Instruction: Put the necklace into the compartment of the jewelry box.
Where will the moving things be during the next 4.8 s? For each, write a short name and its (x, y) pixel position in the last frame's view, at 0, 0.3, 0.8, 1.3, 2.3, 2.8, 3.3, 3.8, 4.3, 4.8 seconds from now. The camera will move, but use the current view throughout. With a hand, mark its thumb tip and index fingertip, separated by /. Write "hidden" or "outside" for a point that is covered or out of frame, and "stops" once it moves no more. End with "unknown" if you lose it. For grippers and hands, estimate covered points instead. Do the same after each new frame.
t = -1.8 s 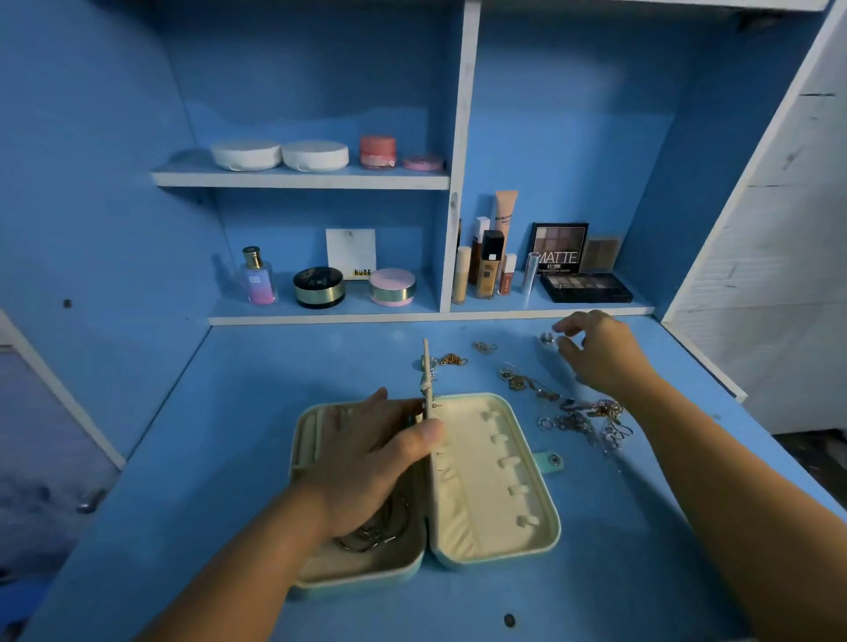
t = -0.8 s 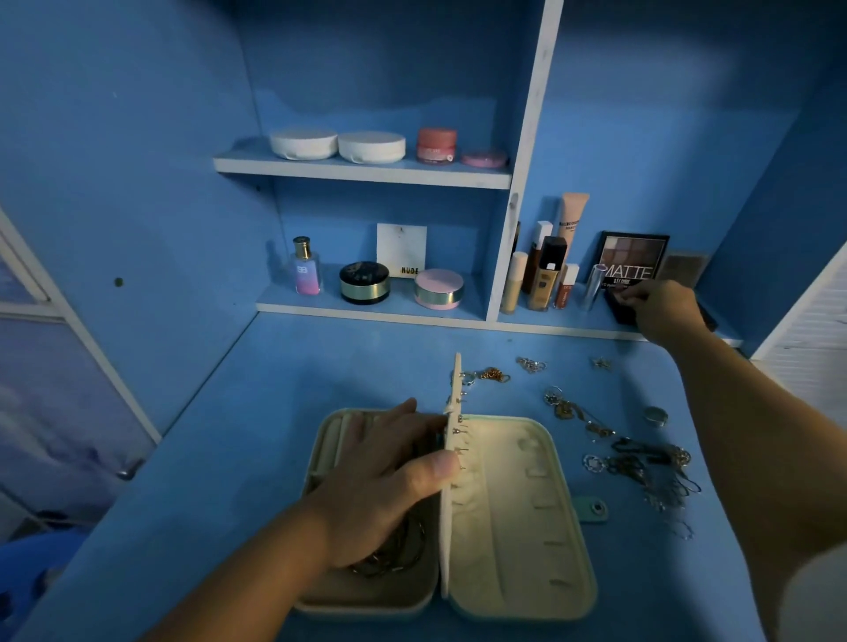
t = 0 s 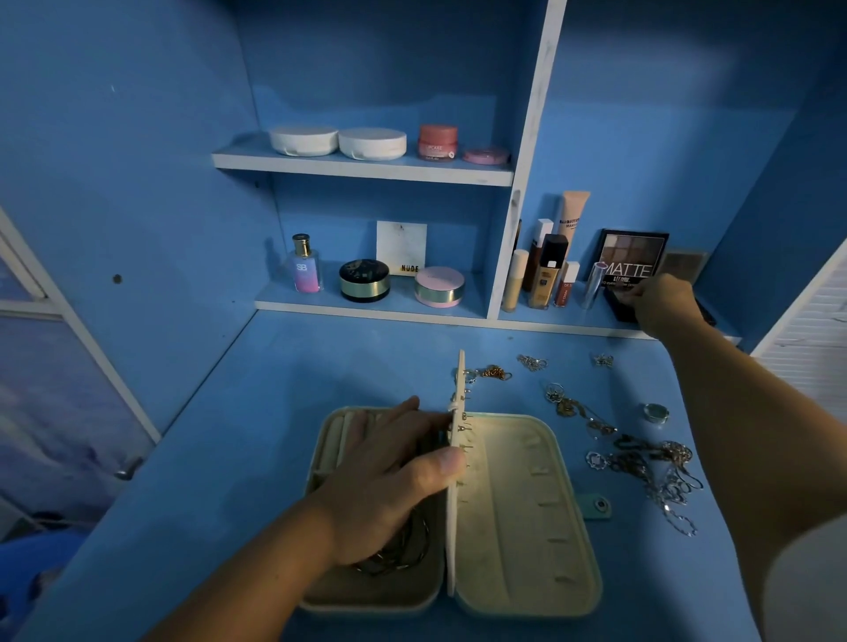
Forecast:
mint green jewelry box: (450, 511) (448, 514) (448, 513) (447, 516) (438, 538) (440, 540) (439, 539) (436, 544) (435, 552) (432, 558)
left hand: (450, 455)/(478, 417) (450, 454)/(477, 426) (453, 448)/(477, 432) (447, 442)/(471, 434) (444, 469)/(479, 443) (444, 468)/(480, 438) (444, 462)/(479, 438) (452, 469)/(481, 463) (456, 477)/(479, 481) (460, 474)/(497, 470)
right hand: (642, 297)/(625, 281) (639, 298)/(628, 295) (592, 299)/(581, 298) (535, 378)/(522, 378) (514, 414)/(506, 411) (517, 409)/(508, 407) (533, 408)/(529, 403) (540, 403)/(543, 399) (523, 414)/(521, 421) (489, 468)/(497, 461)

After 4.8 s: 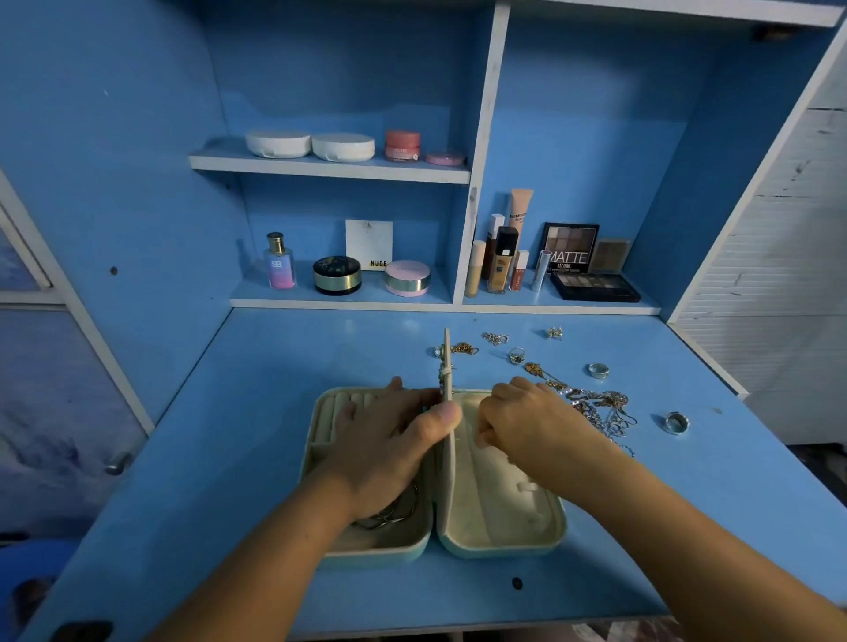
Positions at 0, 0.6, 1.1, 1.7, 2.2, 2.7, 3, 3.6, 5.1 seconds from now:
left hand: (453, 402)/(480, 403) (454, 396)/(479, 408) (495, 546)/(468, 391) (482, 518)/(459, 390) (476, 521)/(469, 396) (477, 525)/(471, 402) (482, 518)/(469, 390) (478, 512)/(460, 395) (451, 482)/(423, 386)
right hand: (468, 421)/(474, 417) (492, 426)/(480, 409) (485, 441)/(449, 385) (484, 432)/(478, 426) (478, 432)/(468, 428) (471, 392)/(466, 402) (454, 399)/(442, 410) (451, 395)/(437, 407) (505, 387)/(477, 400)

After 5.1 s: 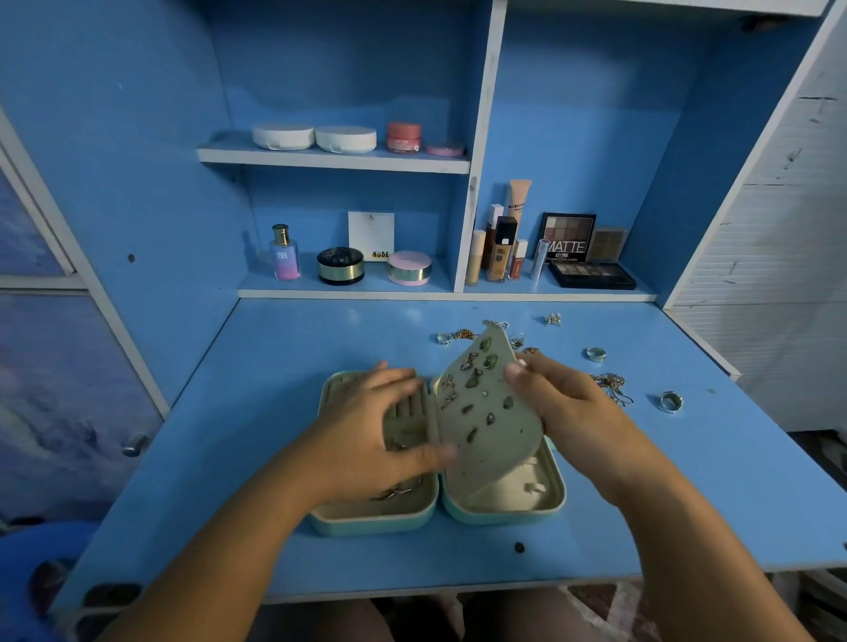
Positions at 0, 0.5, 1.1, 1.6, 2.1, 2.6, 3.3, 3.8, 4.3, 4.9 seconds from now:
mint green jewelry box: (439, 450) (430, 451) (422, 457) (424, 454) (430, 450) (426, 435) (426, 439) (430, 445) stops
gold beaded necklace: (463, 335) (463, 335) (463, 335) (463, 335) (463, 335) (463, 335) (463, 335) (457, 337) (456, 319) (436, 318)
left hand: (456, 449)/(427, 367) (344, 396)/(346, 361) (304, 386)/(331, 394) (351, 413)/(366, 393) (348, 425)/(396, 442) (355, 387)/(375, 411) (372, 367)/(363, 341) (420, 367)/(416, 329) (428, 362)/(419, 337) (407, 314)/(413, 322)
right hand: (506, 362)/(479, 376) (423, 461)/(420, 376) (434, 519)/(432, 468) (452, 484)/(530, 405) (462, 446)/(482, 357) (451, 418)/(449, 373) (479, 364)/(474, 347) (466, 326)/(469, 325) (451, 307)/(450, 305) (452, 324)/(447, 321)

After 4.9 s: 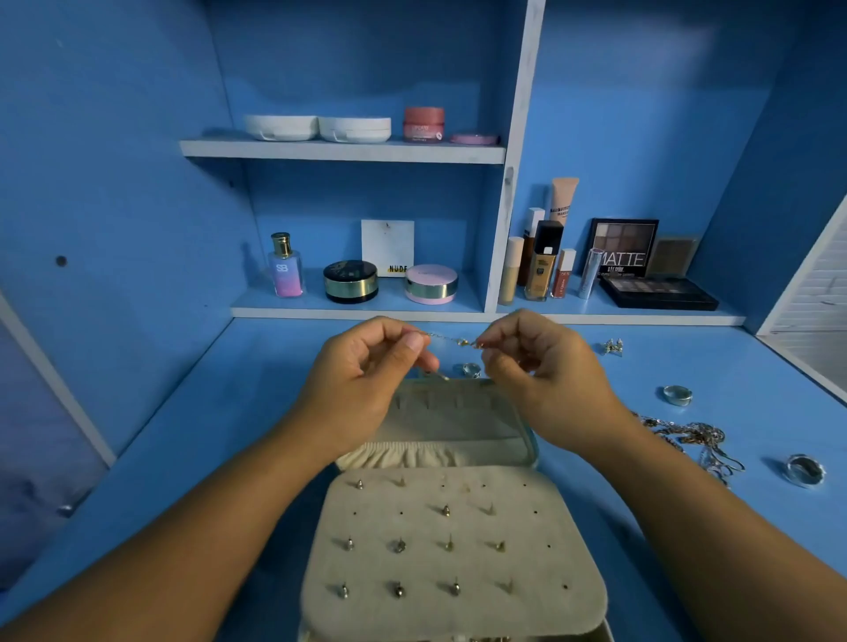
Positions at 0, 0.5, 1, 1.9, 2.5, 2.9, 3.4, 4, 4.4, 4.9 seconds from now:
gold beaded necklace: (462, 343) (431, 417) (468, 390) (469, 418) (473, 417) (474, 427) (470, 412) (463, 415) (469, 430) (471, 433)
left hand: (422, 338)/(430, 348) (444, 348)/(454, 335) (447, 350)/(456, 357) (454, 396)/(462, 393) (457, 409)/(464, 417) (465, 401)/(478, 402) (460, 396)/(465, 381) (461, 405)/(445, 385) (474, 422)/(473, 395) (451, 439)/(451, 418)
right hand: (483, 352)/(477, 347) (430, 386)/(428, 373) (486, 328)/(477, 353) (509, 379)/(489, 388) (494, 393)/(481, 385) (485, 422)/(461, 410) (498, 382)/(506, 405) (486, 376)/(499, 373) (496, 405)/(469, 398) (487, 425)/(474, 417)

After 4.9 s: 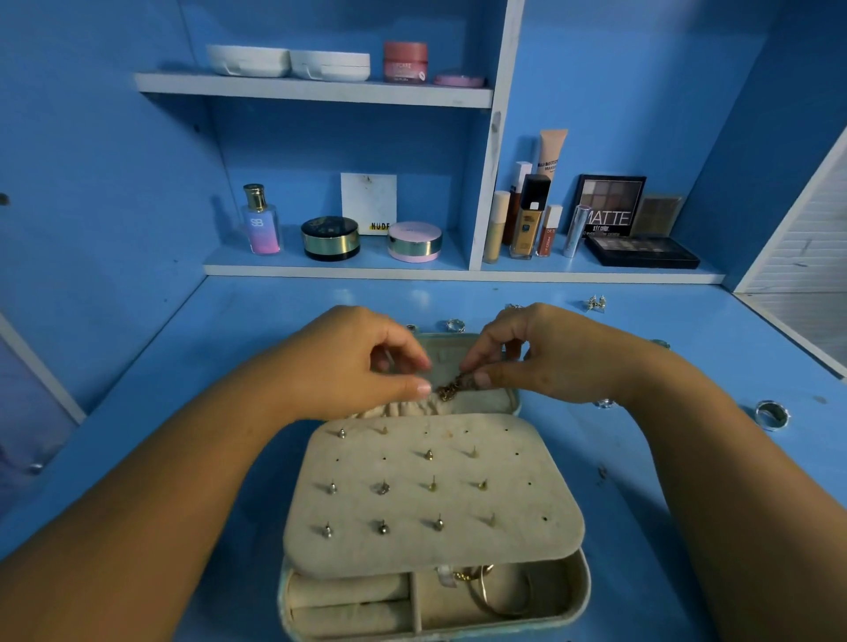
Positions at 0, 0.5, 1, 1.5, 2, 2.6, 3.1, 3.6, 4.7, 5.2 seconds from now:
gold beaded necklace: (454, 387) (464, 382) (474, 377) (483, 373) stops
thin silver necklace: hidden (517, 310) (517, 310) (517, 310) (517, 307) (501, 255) (423, 314) (419, 318) (419, 319) (406, 310)
left hand: (434, 390)/(434, 370) (417, 390)/(412, 394) (419, 389)/(414, 393) (422, 380)/(420, 316) (424, 391)/(420, 321) (424, 382)/(418, 323) (440, 361)/(435, 346) (427, 351)/(429, 346) (393, 293)/(405, 281) (343, 283)/(349, 302)
right hand: (470, 377)/(457, 370) (471, 374)/(464, 384) (463, 385)/(462, 392) (547, 296)/(532, 290) (520, 301)/(512, 304) (523, 242)/(505, 229) (443, 306)/(426, 280) (440, 317)/(428, 289) (433, 317)/(428, 326) (484, 285)/(465, 305)

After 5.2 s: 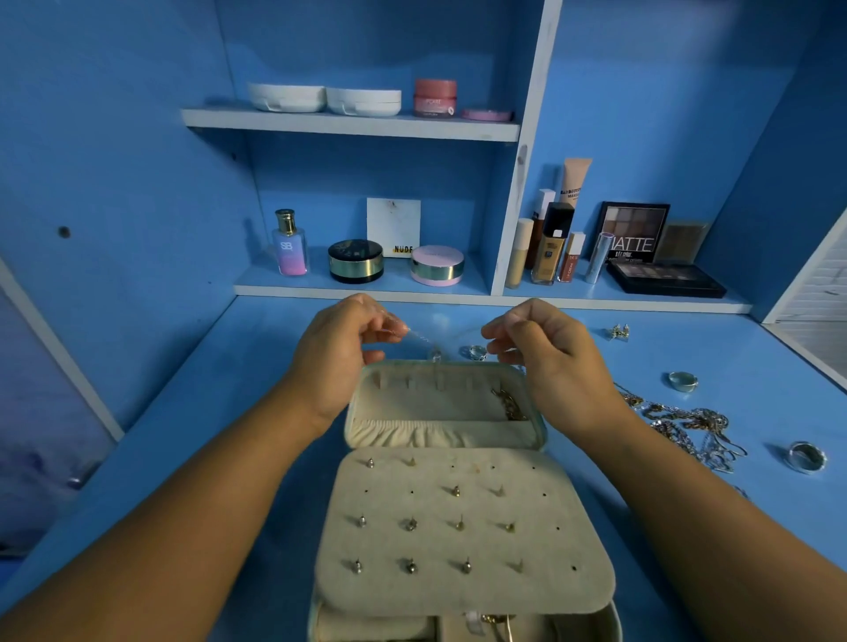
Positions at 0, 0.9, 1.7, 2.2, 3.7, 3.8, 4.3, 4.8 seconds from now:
thin silver necklace: (438, 347) (447, 346) (419, 341) (399, 356) (470, 341) (463, 348) (455, 382) (454, 384)
left hand: (372, 312)/(377, 331) (451, 332)/(468, 330) (349, 277)/(358, 296) (348, 269)/(360, 283) (452, 358)/(461, 380) (443, 356)/(446, 380) (439, 369)/(409, 402) (437, 368)/(409, 401)
right hand: (509, 316)/(491, 336) (452, 349)/(446, 357) (502, 306)/(488, 321) (451, 363)/(459, 374) (487, 315)/(496, 329) (481, 329)/(491, 346) (471, 370)/(484, 383) (468, 367)/(468, 365)

